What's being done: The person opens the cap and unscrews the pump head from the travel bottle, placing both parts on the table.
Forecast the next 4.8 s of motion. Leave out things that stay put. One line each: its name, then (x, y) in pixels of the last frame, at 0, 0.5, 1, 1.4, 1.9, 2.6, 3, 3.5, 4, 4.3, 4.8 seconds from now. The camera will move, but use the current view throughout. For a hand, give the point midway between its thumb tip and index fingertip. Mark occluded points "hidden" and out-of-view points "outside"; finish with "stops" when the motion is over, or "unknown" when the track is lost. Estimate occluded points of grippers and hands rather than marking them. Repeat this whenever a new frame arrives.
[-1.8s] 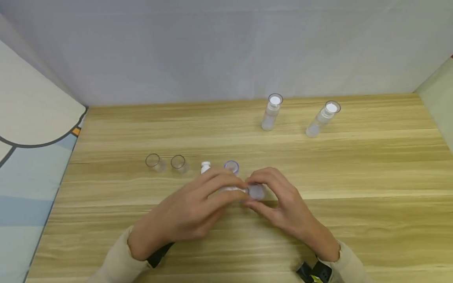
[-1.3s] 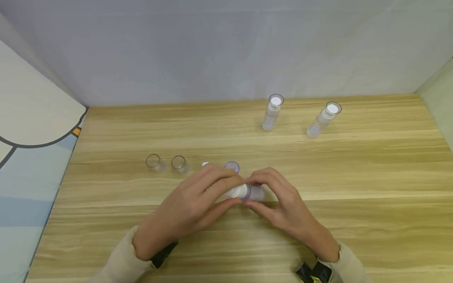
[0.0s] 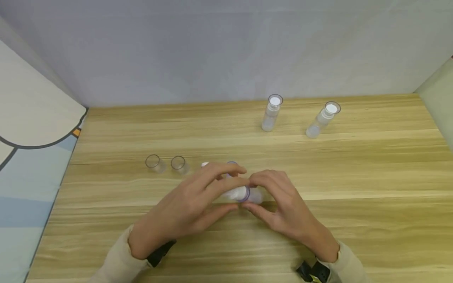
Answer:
white pump head: (236, 193) (236, 192) (235, 195) (230, 193) (224, 192) (218, 192) (210, 190) (198, 190) (190, 189) stops
left hand: (239, 192) (237, 191) (238, 196) (232, 192) (228, 192) (220, 194) (216, 188) (203, 187) (196, 185) stops

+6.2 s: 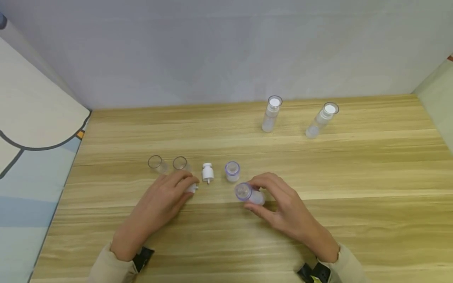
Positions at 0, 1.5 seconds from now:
clear travel bottle body: (249, 194) (255, 183)
left hand: (195, 184) (231, 113)
right hand: (242, 193) (248, 183)

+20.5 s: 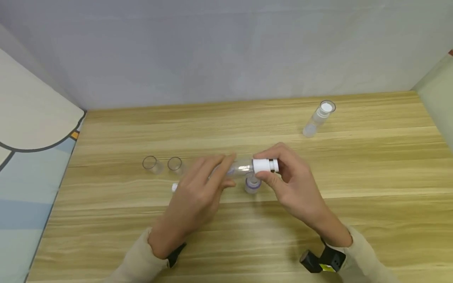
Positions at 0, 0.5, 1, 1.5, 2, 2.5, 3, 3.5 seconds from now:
white pump head: (265, 166) (261, 168) (256, 168) (261, 170) stops
right hand: (250, 166) (259, 180) (243, 169) (248, 162) (247, 170) (245, 175) (252, 160) (250, 169)

